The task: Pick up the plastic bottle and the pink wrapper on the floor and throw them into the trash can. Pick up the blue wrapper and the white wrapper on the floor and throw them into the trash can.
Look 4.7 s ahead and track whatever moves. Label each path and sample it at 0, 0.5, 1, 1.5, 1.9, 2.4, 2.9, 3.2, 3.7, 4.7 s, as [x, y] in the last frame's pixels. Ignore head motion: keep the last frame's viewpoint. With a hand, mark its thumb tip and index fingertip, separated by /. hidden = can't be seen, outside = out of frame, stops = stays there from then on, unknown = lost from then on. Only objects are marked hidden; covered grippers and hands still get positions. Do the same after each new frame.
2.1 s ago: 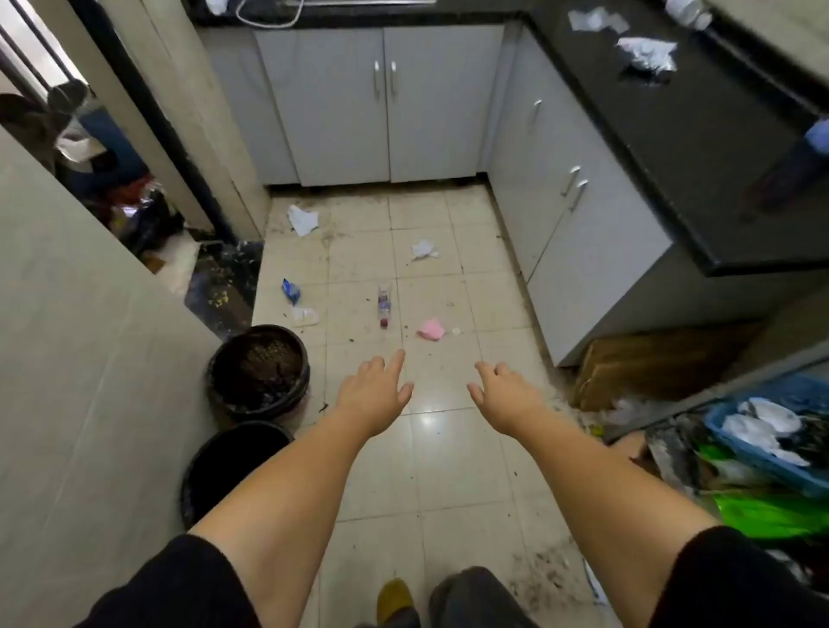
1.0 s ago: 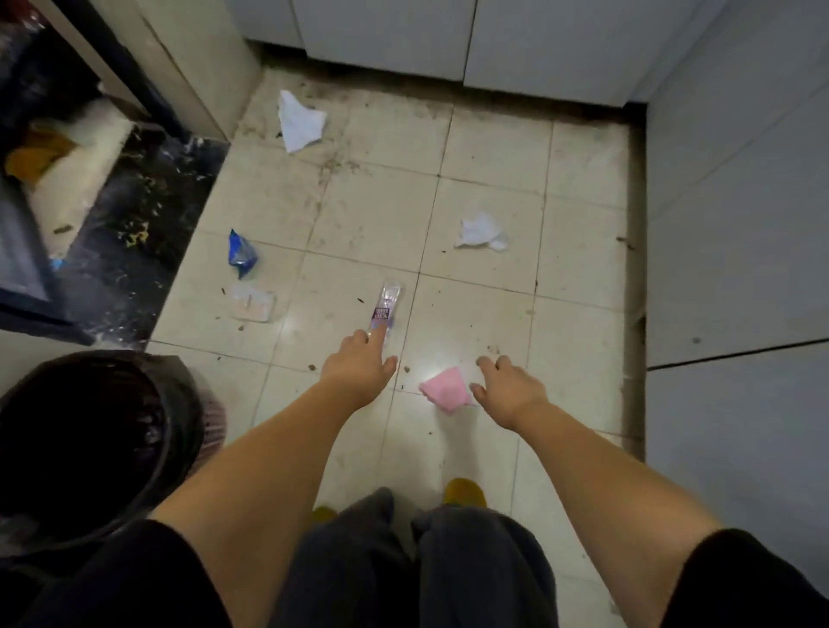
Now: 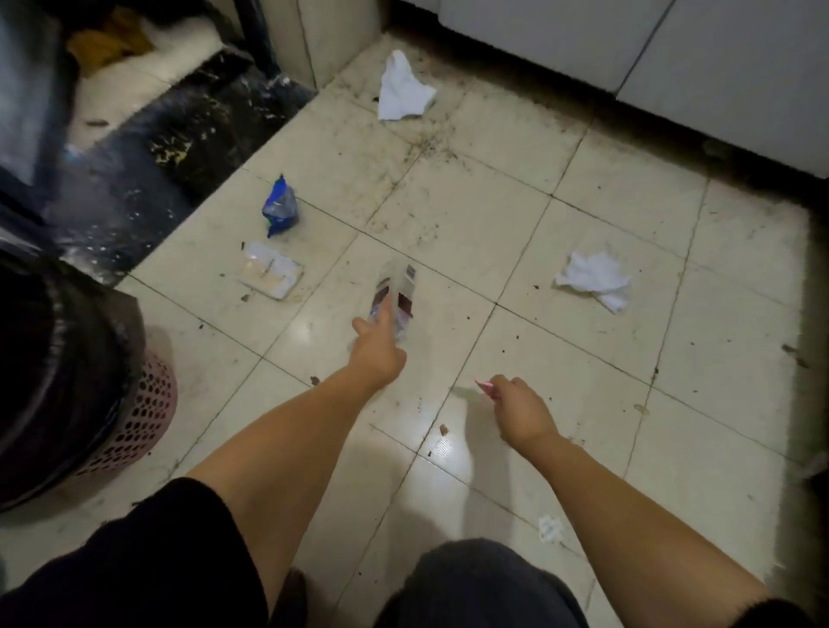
clear bottle with maroon label: [392, 300] outside outside outside outside outside hidden hidden hidden hidden
pink wrapper: [488, 388] [86, 224] [1, 413] [62, 409] [104, 405] stops
left hand: [394, 349]/[388, 291] outside outside outside outside outside outside [169, 251]/[177, 226] [320, 210]/[328, 200] [292, 291]/[287, 283]
right hand: [504, 396]/[493, 392] [92, 228]/[51, 222] outside outside outside outside outside/[30, 228] [268, 242]/[289, 226] [471, 171]/[491, 163] [293, 232]/[282, 223]

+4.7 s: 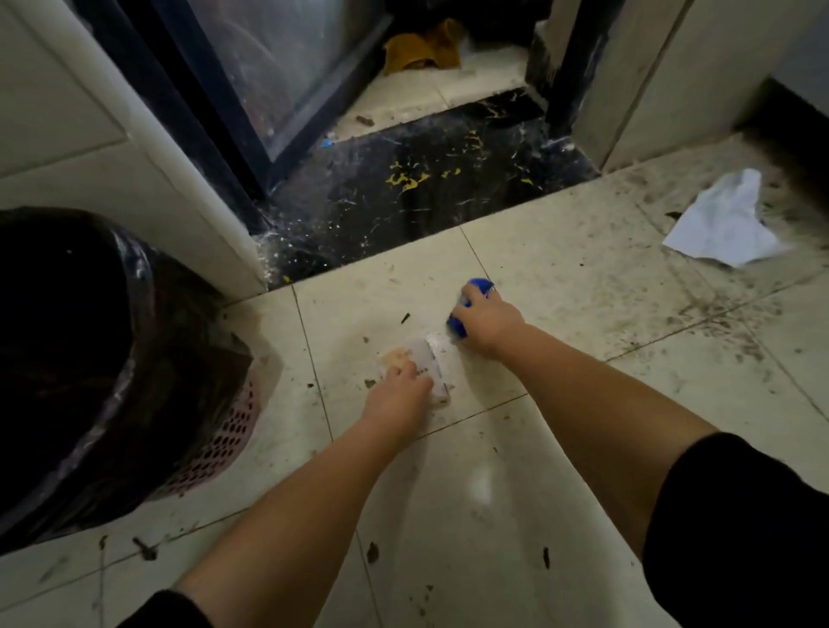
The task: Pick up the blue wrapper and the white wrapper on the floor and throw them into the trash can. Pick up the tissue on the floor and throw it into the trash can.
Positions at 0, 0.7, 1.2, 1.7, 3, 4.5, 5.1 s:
blue wrapper: [469, 306] [325, 123] [131, 364] [174, 405] stops
flat white wrapper: [417, 368] [226, 176] [97, 383] [123, 404] stops
small crumpled white tissue: hidden hidden hidden hidden outside [770, 391] [827, 326]
large white tissue: [724, 224] [724, 224] [724, 224] [724, 224] [724, 224] [725, 209] [748, 200]
left hand: [420, 405]/[421, 388] [148, 150]/[177, 151] [28, 394]/[36, 380] [14, 261]/[51, 264] outside [738, 244]/[741, 234] [678, 184]/[677, 190]
right hand: [465, 333]/[459, 312] [302, 171]/[311, 161] [100, 381]/[119, 365] [49, 249]/[66, 236] outside [801, 398]/[795, 393] outside

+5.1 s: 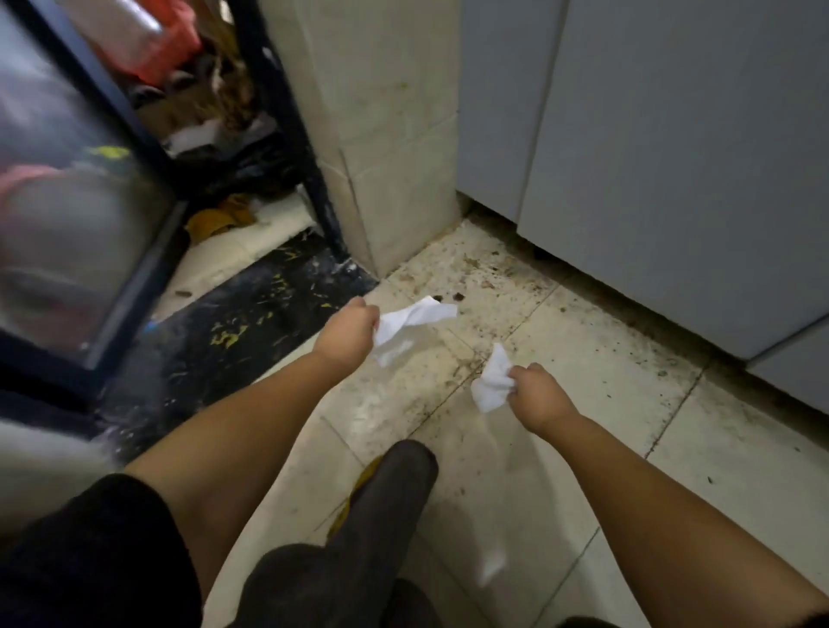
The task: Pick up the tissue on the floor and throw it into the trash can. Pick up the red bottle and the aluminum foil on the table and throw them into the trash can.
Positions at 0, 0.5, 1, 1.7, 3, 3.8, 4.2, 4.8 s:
small crumpled white tissue: [494, 379] [111, 489] outside outside stops
large white tissue: [409, 324] outside outside outside stops
left hand: [362, 330]/[368, 330] outside outside unknown
right hand: [515, 389]/[511, 382] [147, 492]/[149, 483] outside outside unknown

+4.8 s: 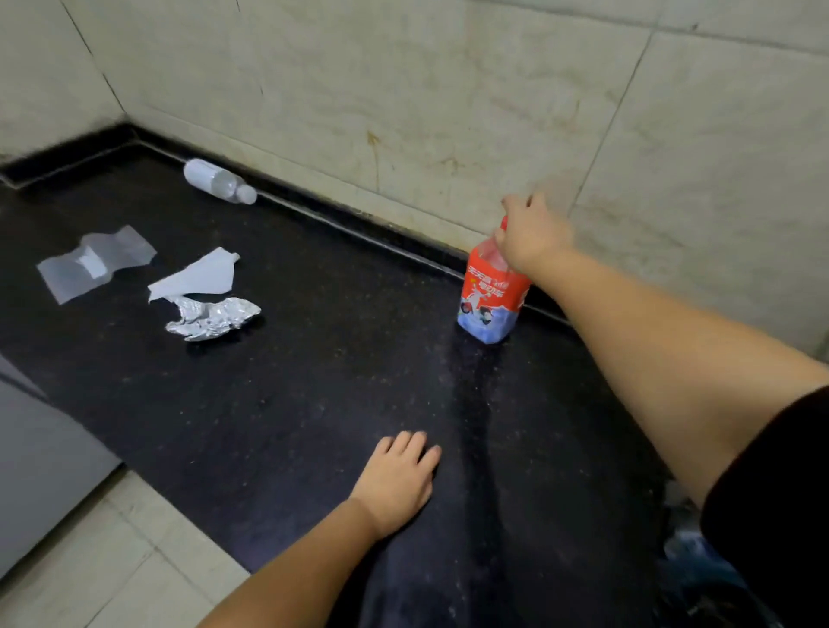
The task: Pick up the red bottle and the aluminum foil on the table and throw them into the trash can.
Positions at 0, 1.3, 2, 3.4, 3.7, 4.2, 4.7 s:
red and blue bottle: [492, 290] [275, 245] [255, 241] hidden outside outside hidden
crumpled aluminum foil: [212, 317] [222, 314] [200, 328] hidden outside outside hidden
left hand: [423, 490]/[422, 475] [196, 333]/[205, 308] [181, 336]/[193, 315] unknown
right hand: [498, 231]/[508, 209] [292, 261]/[310, 258] [276, 254]/[293, 252] unknown

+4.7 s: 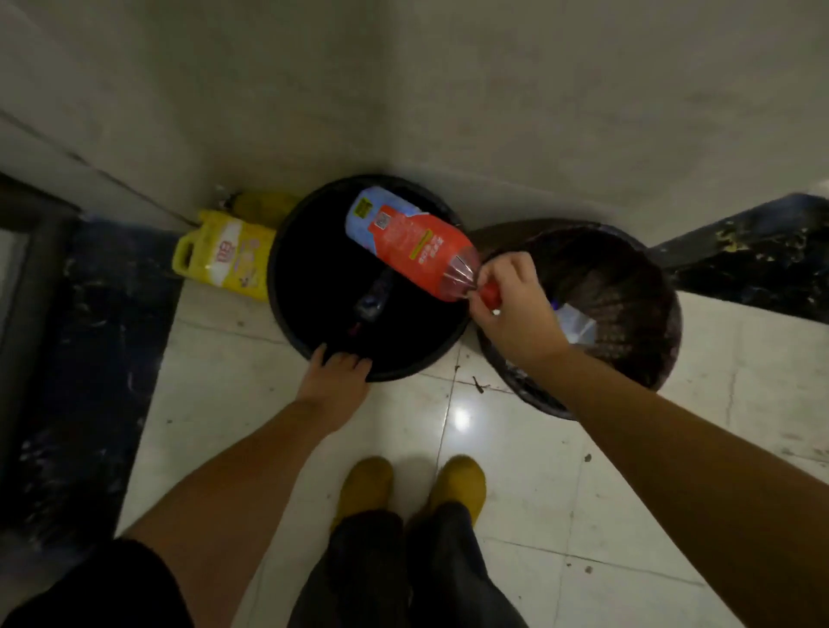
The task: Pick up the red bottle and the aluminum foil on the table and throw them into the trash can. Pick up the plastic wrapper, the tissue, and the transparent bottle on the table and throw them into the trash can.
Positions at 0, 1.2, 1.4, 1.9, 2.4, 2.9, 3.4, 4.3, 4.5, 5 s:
red and blue bottle: [414, 243] [377, 281] stops
left hand: [365, 384]/[367, 358] [348, 227]/[359, 119] unknown
right hand: [473, 295]/[484, 286] [737, 147]/[729, 131] unknown

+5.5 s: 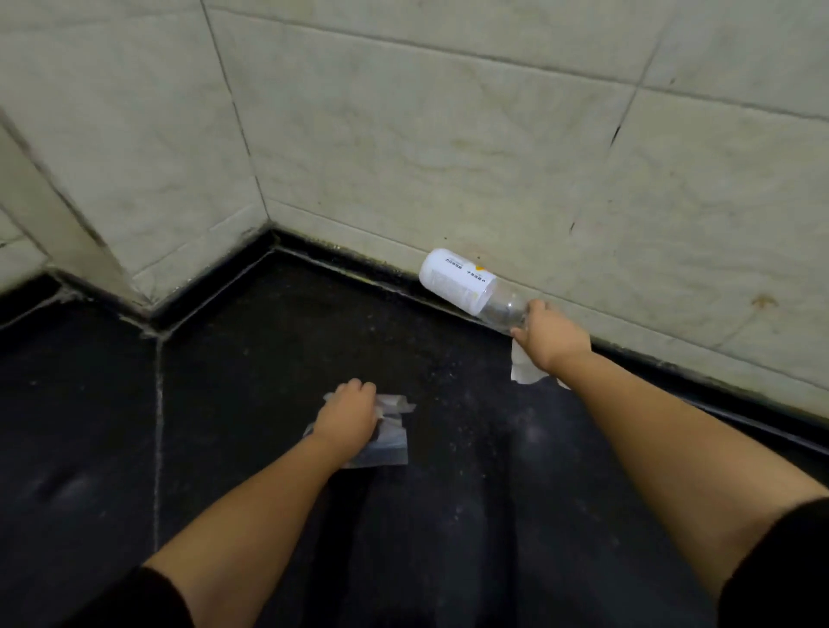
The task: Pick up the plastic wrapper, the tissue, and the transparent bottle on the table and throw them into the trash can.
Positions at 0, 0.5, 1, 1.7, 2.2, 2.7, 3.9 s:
clear plastic wrapper bag: [372, 431] outside hidden hidden hidden hidden hidden
torn white tissue: [528, 365] [419, 536] hidden hidden hidden hidden hidden
clear bottle with white label: [474, 290] [300, 481] hidden hidden hidden hidden hidden
left hand: [375, 410]/[369, 396] outside unknown
right hand: [517, 326]/[535, 315] [378, 498]/[389, 463] unknown

